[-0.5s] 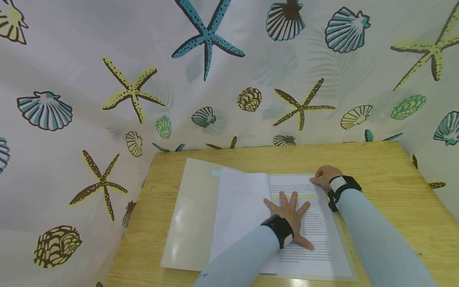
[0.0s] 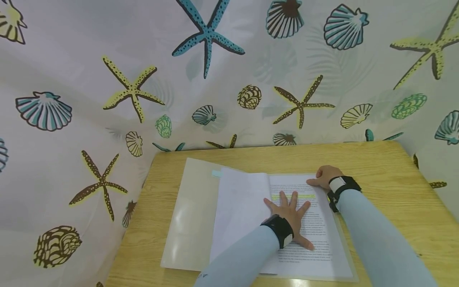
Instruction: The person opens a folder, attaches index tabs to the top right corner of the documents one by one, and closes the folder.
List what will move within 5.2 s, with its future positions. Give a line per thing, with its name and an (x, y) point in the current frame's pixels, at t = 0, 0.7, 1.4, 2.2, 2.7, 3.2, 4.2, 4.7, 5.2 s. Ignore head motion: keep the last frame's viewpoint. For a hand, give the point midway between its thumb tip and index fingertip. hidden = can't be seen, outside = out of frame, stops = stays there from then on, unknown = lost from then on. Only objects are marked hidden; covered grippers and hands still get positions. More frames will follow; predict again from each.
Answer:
right hand: (311, 180) (311, 178) (311, 178) (322, 187) (333, 222) (334, 224) (331, 223) (326, 222) (318, 221)

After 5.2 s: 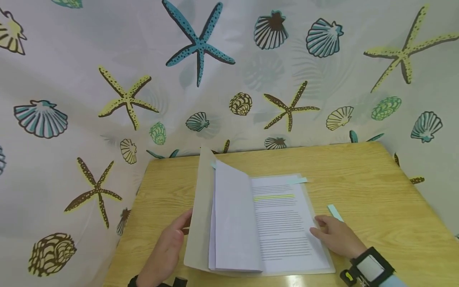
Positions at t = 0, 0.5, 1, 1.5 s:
beige document folder: (252, 220) (257, 220) (263, 219) (268, 219)
left hand: (192, 212) (224, 214) (247, 220) (254, 227)
right hand: (309, 219) (297, 219) (302, 215) (306, 212)

